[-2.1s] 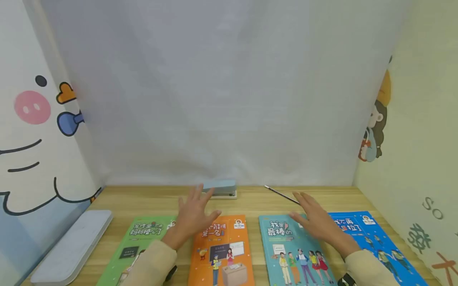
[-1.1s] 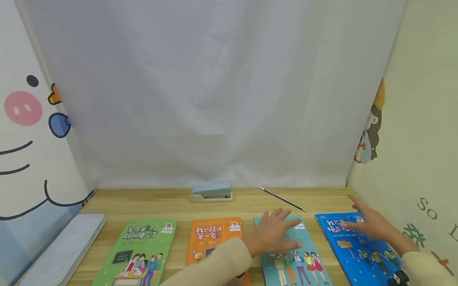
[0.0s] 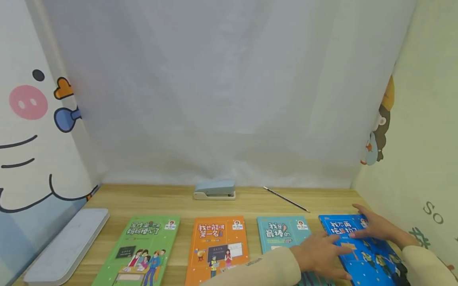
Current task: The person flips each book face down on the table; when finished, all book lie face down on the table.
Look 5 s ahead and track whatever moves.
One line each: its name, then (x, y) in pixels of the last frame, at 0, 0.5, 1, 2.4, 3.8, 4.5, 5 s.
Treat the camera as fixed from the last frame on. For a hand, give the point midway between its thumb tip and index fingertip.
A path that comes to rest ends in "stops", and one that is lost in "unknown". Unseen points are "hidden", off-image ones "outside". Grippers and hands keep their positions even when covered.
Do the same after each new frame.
dark blue book: (366, 252) (366, 252) (366, 252) (370, 246) (372, 233) (366, 217) (365, 211)
left hand: (343, 256) (350, 268) (352, 271) (352, 272) (348, 264) (352, 251) (360, 243)
right hand: (341, 215) (340, 214) (338, 214) (355, 208) (357, 190) (364, 177) (375, 173)

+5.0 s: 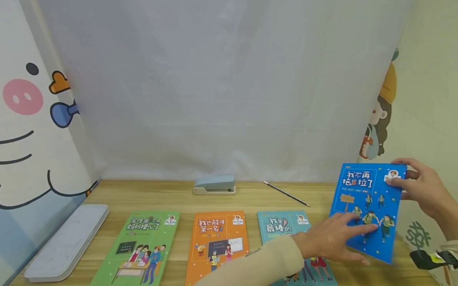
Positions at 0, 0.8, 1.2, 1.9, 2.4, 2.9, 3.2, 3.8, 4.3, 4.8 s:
dark blue book: (368, 207) (367, 201) (367, 200) (367, 201) (363, 202) (359, 198) (358, 196) (361, 198) (360, 202) (362, 205)
left hand: (361, 238) (368, 230) (356, 223) (345, 211) (341, 207) (335, 199) (332, 196) (335, 196) (335, 198) (335, 200)
right hand: (377, 168) (383, 170) (377, 170) (374, 168) (375, 166) (380, 169) (371, 175) (370, 178) (367, 186) (371, 193)

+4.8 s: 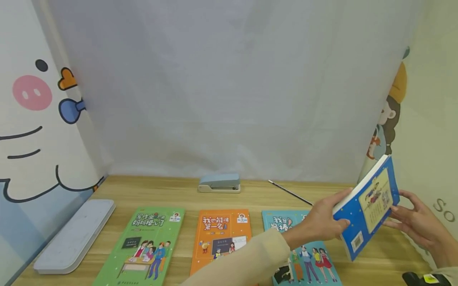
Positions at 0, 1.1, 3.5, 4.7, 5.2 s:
dark blue book: (369, 207) (375, 214) (375, 243) stops
left hand: (341, 201) (351, 210) (348, 248) stops

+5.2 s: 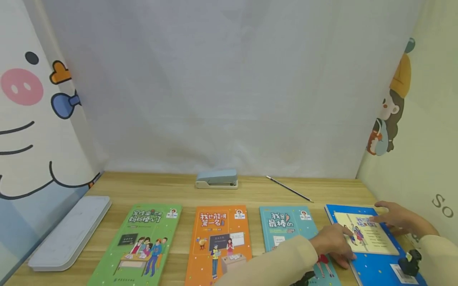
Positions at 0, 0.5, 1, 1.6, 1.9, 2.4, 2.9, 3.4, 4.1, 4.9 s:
left hand: (345, 242) (336, 226) (307, 222) (289, 246) (286, 256) (280, 267) stops

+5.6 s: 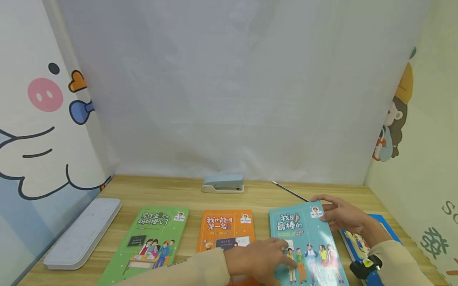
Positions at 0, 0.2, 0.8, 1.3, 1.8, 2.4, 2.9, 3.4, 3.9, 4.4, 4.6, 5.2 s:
teal book: (306, 242) (306, 239) (308, 226) (306, 218) (302, 212) (303, 205) (308, 197) (308, 201) (304, 202) (303, 201) (304, 200) (301, 197)
left hand: (286, 271) (287, 267) (294, 249) (313, 242) (322, 239) (318, 236) (300, 221) (295, 212) (292, 207) (290, 203) (290, 203) (286, 199)
right hand: (306, 205) (307, 201) (314, 185) (316, 177) (318, 171) (317, 169) (316, 166) (313, 165) (311, 159) (313, 162) (314, 166) (318, 173)

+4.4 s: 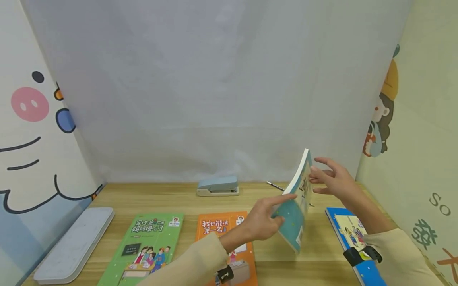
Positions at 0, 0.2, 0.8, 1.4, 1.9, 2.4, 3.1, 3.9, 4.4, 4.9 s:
teal book: (296, 201) (297, 200) (294, 197) (294, 195) (296, 202) (297, 205) (291, 213) (292, 215) (294, 215) (300, 226)
left hand: (285, 203) (284, 203) (280, 199) (279, 197) (279, 202) (277, 206) (278, 206) (270, 206) (269, 204) (274, 219)
right hand: (305, 161) (307, 165) (311, 172) (308, 173) (308, 181) (312, 188) (307, 191) (309, 187) (308, 184) (308, 192)

